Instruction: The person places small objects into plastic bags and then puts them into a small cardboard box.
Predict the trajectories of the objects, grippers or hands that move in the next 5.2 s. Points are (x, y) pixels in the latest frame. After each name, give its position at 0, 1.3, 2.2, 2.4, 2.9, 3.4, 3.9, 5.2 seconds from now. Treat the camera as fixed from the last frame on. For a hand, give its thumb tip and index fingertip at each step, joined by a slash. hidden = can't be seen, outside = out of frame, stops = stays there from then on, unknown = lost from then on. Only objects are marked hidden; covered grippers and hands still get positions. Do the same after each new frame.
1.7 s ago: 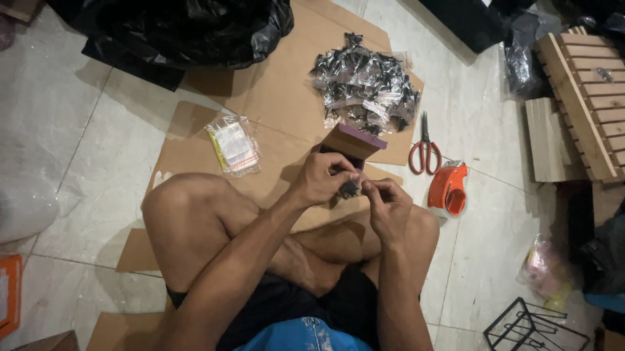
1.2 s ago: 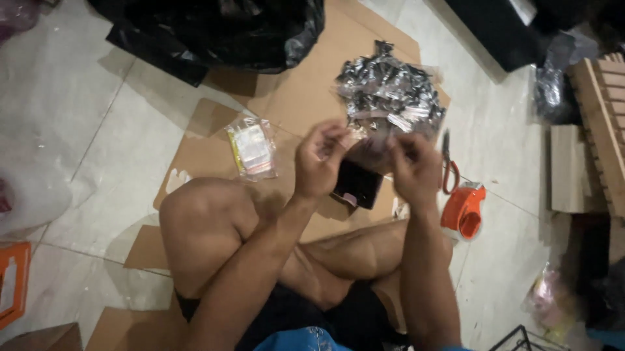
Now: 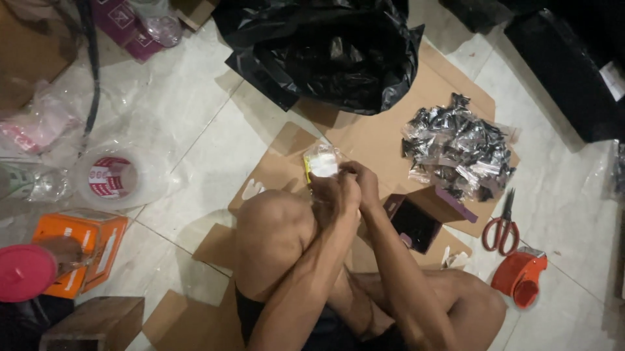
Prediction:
small clear zip bag: (329, 187) (405, 242) (393, 265) (398, 264) (405, 264) (399, 262) (400, 266) (404, 222)
left hand: (353, 169)/(308, 165) (405, 234)/(405, 204) (391, 262)/(399, 232) (398, 260)/(407, 232) (399, 276)/(427, 256) (384, 259)/(393, 251) (387, 259)/(395, 251) (424, 232)/(415, 220)
right hand: (341, 176)/(339, 163) (434, 263)/(455, 263) (404, 267)/(413, 266) (406, 266)/(404, 262) (407, 267)/(400, 259) (407, 264)/(414, 255) (414, 269)/(412, 263) (398, 242)/(405, 226)

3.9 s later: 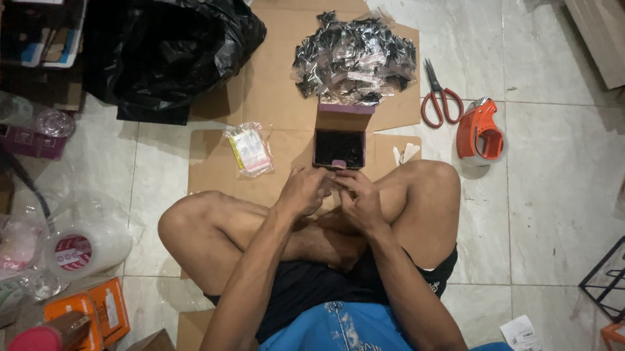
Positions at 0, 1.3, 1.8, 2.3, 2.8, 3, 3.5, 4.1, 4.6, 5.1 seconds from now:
small clear zip bag: (332, 189) (300, 152) (310, 154) (321, 163) (322, 161) (320, 161) (316, 159) (304, 158) stops
left hand: (323, 190)/(327, 180) (321, 149)/(307, 144) (327, 156)/(313, 146) (328, 160)/(322, 155) (329, 161)/(321, 154) (325, 160)/(321, 152) (323, 158)/(315, 151) (320, 153)/(308, 151) (324, 152)/(310, 152) (316, 153)/(310, 152)
right hand: (339, 184)/(331, 181) (337, 172)/(336, 155) (354, 143)/(351, 139) (328, 161)/(322, 155) (333, 163)/(324, 148) (331, 165)/(321, 152) (321, 144)/(318, 134) (337, 158)/(339, 152) (348, 134)/(345, 124) (318, 160)/(312, 155)

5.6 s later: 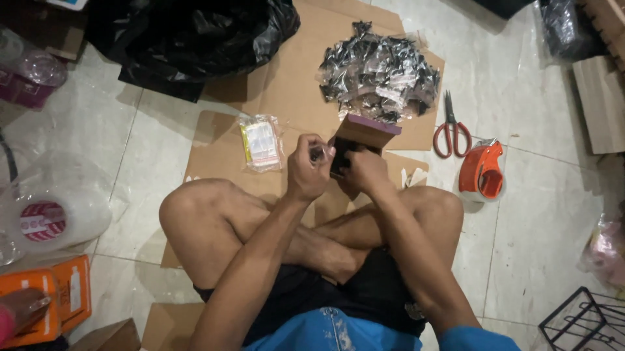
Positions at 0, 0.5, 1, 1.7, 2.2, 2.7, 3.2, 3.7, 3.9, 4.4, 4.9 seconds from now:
small clear zip bag: (319, 154) (317, 153) (320, 154) (335, 164) (337, 163) (335, 164) (318, 153) (320, 153) (321, 152) (333, 160) (334, 163)
left hand: (333, 148)/(321, 144) (331, 147)/(321, 144) (335, 150)/(324, 145) (343, 159)/(335, 157) (336, 170)/(335, 158) (338, 164)/(335, 157) (332, 149)/(322, 139) (333, 149)/(324, 138) (334, 150)/(325, 140) (340, 159)/(334, 145) (334, 164)/(335, 143)
right hand: (344, 170)/(345, 159) (344, 171)/(344, 163) (352, 159)/(355, 152) (352, 162)/(345, 154) (342, 167)/(343, 164) (348, 161)/(345, 155) (345, 171)/(349, 166) (353, 166)/(355, 163) (365, 163)/(365, 160) (349, 159)/(345, 152) (341, 163)/(341, 161)

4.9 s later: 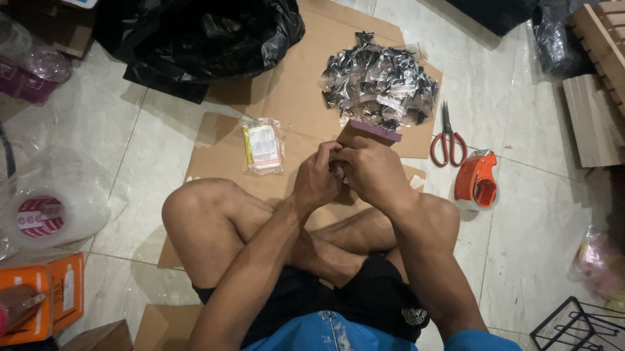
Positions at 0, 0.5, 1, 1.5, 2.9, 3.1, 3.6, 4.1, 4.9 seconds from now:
small clear zip bag: (337, 167) (337, 165) (334, 164) (352, 146) (357, 153) (357, 152) (341, 162) (340, 162) (344, 170)
left hand: (337, 168)/(339, 148) (343, 164)/(336, 145) (336, 171)/(333, 144) (356, 171)/(319, 130) (357, 173)/(363, 167) (356, 174)/(360, 168) (354, 179)/(348, 150) (346, 175)/(344, 158) (344, 179)/(341, 170)
right hand: (345, 167)/(345, 165) (354, 168)/(350, 163) (346, 176)/(346, 172) (373, 149)/(365, 149) (377, 134)/(375, 131) (375, 135)/(373, 132) (356, 161)/(355, 157) (343, 172)/(343, 169) (353, 175)/(353, 162)

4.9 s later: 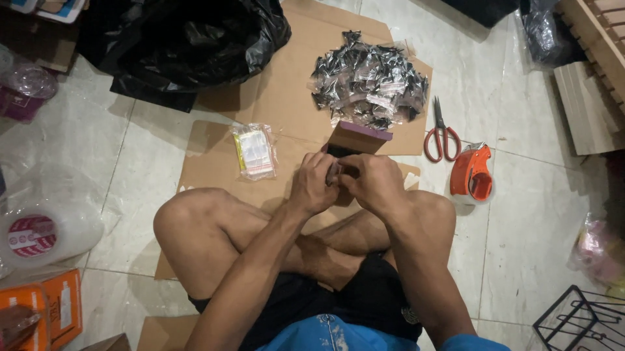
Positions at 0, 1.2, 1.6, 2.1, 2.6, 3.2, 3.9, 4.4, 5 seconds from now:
small clear zip bag: (334, 174) (306, 160) (311, 162) (314, 158) (319, 158) (325, 163) (316, 157) stops
left hand: (335, 182)/(331, 173) (324, 155)/(317, 159) (331, 159)/(323, 159) (333, 155)/(323, 155) (335, 160)/(324, 156) (331, 164)/(324, 157) (342, 158)/(321, 155) (329, 155)/(314, 154) (335, 155)/(319, 156)
right hand: (344, 178)/(343, 165) (340, 176)/(346, 170) (359, 175)/(359, 170) (367, 154)/(361, 148) (334, 161)/(328, 152) (331, 169)/(330, 161) (338, 177)/(345, 176) (329, 178)/(333, 177) (381, 167)/(373, 164)

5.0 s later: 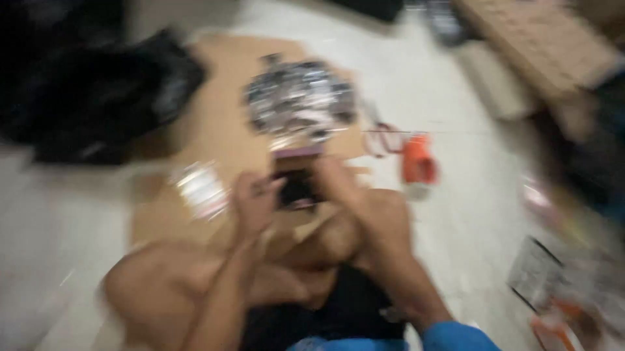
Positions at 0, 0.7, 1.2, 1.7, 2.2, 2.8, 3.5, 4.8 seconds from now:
small clear zip bag: (259, 189) (269, 190) (277, 190) (274, 193) (274, 194) (270, 192) (277, 170) (298, 209)
left hand: (281, 180)/(266, 184) (284, 187)/(270, 189) (281, 193)/(275, 185) (287, 190)/(275, 189) (275, 194)/(270, 182) (272, 194)/(266, 177) (294, 195)/(248, 172) (292, 197)/(297, 194)
right hand: (330, 179)/(322, 178) (285, 188)/(280, 183) (280, 195)/(276, 193) (285, 198)/(279, 189) (276, 203)/(278, 191) (269, 202)/(274, 185) (303, 155)/(323, 165) (308, 209)/(309, 197)

